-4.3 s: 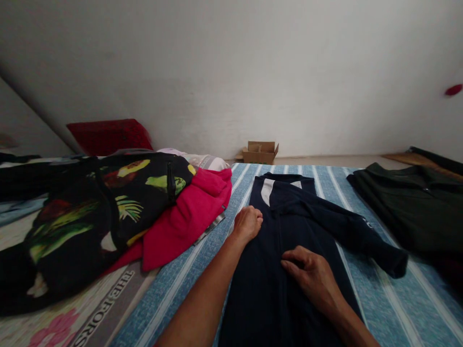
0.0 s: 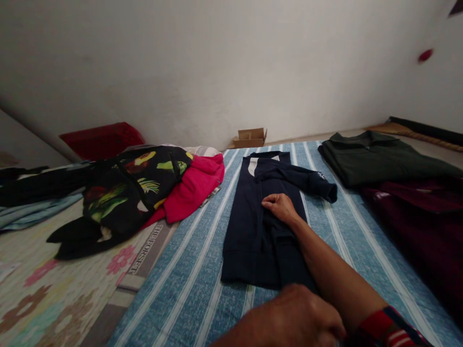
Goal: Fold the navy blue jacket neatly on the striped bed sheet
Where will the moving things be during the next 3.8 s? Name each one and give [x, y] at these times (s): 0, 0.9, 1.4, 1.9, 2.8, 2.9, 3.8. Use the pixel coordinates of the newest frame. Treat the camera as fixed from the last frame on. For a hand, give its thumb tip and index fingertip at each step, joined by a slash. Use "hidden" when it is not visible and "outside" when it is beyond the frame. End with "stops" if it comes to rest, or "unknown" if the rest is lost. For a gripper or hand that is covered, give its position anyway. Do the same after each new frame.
right hand: [264, 204]/[262, 204] [274, 193]/[274, 195] [279, 230]/[276, 229] stops

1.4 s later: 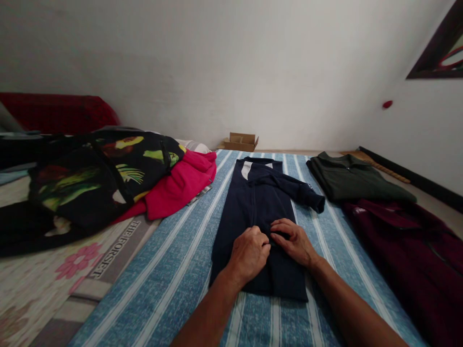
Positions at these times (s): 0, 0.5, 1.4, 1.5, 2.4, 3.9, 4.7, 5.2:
left hand: [267, 244]/[268, 248] [260, 234]/[266, 223] [262, 230]/[267, 226] [263, 230]/[267, 226] [264, 227]/[267, 229] [265, 228]/[268, 230] stops

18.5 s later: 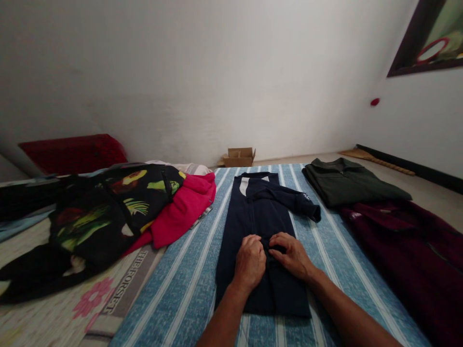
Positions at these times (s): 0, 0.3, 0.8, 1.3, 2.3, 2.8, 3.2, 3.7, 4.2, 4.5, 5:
left hand: [258, 251]/[265, 254] [259, 250]/[265, 255] [258, 251]/[265, 255] [253, 227]/[254, 230] [255, 198]/[256, 193] [254, 197]/[255, 194] [253, 199]/[256, 197] [255, 200]/[259, 199] [259, 201]/[258, 195] [263, 204]/[259, 196] [264, 205]/[259, 195]
right hand: [270, 250]/[269, 249] [271, 251]/[269, 249] [271, 251]/[269, 249] [270, 251]/[269, 249] [316, 215]/[316, 205] [317, 203]/[319, 201] [331, 198]/[337, 197] [334, 202]/[336, 201] [323, 200]/[331, 200] [320, 207]/[324, 207] [315, 200]/[320, 197]

